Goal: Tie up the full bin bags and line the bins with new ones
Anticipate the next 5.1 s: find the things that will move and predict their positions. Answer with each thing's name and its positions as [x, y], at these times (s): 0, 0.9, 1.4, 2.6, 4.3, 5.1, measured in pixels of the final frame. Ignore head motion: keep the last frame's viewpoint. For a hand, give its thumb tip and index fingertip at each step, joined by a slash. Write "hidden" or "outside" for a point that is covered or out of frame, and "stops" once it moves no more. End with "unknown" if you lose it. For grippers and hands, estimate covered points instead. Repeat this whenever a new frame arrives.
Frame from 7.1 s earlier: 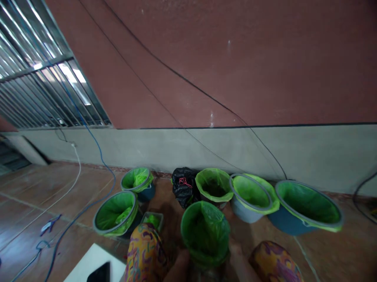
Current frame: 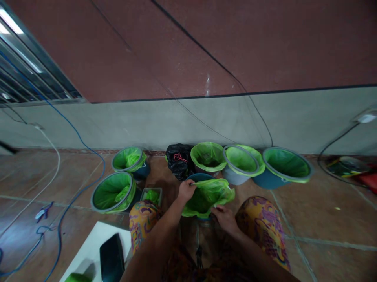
green bin bag with white drawstring: [207, 197] [204, 204] [199, 206] [197, 208] [203, 200] [204, 202]
left hand: [195, 186]/[197, 186] [202, 171]/[201, 172] [206, 176]/[205, 178] unknown

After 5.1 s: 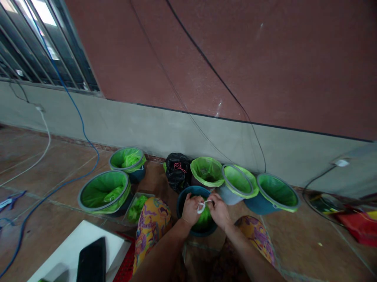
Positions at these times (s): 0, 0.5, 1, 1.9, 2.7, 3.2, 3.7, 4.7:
left hand: [203, 204]/[205, 207] [198, 203]/[197, 207] [201, 197]/[199, 204] [206, 208]/[208, 213] [206, 207]/[202, 206] [202, 210]/[205, 211] [201, 207]/[204, 207] [202, 211]/[204, 212]
right hand: [210, 202]/[207, 203] [210, 208]/[210, 215] [211, 208]/[211, 216] [206, 208]/[201, 203] [206, 209]/[206, 214] [208, 208]/[203, 206] [203, 207]/[201, 209] [205, 213]/[202, 216]

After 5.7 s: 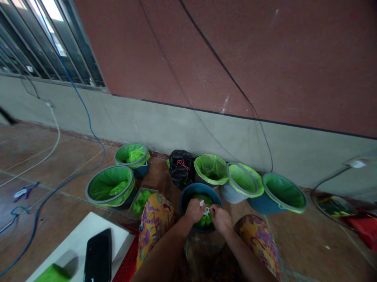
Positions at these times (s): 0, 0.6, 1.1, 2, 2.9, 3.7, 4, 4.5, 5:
green bin bag with white drawstring: [204, 215] [204, 213] [203, 211] [202, 209] [199, 206] [205, 186] [192, 174] [162, 170] [160, 168]
left hand: [204, 206]/[206, 210] [197, 207]/[199, 208] [207, 212]/[206, 216] [207, 212]/[206, 216] [197, 225]/[199, 222] unknown
right hand: [212, 210]/[210, 213] [217, 214]/[214, 217] [210, 210]/[208, 213] [208, 218]/[204, 213] [200, 215]/[202, 205] [199, 168]/[198, 172] [196, 166]/[199, 156] [173, 166]/[171, 160] [179, 169]/[180, 161]

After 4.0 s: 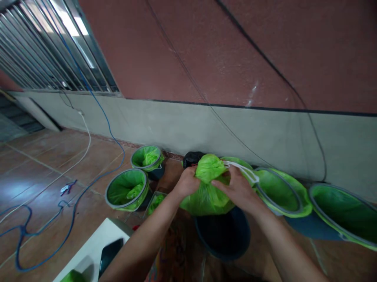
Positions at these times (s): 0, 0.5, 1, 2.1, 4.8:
green bin bag with white drawstring: [208, 189] [174, 177] [174, 171] [169, 173] [169, 173]
left hand: [201, 179]/[208, 177] [167, 165]/[170, 164] [179, 173]/[177, 169] [160, 209]/[158, 206] [179, 203]/[180, 199]
right hand: [212, 179]/[217, 165] [186, 173]/[184, 166] [193, 173]/[194, 164] [170, 206]/[167, 209] unknown

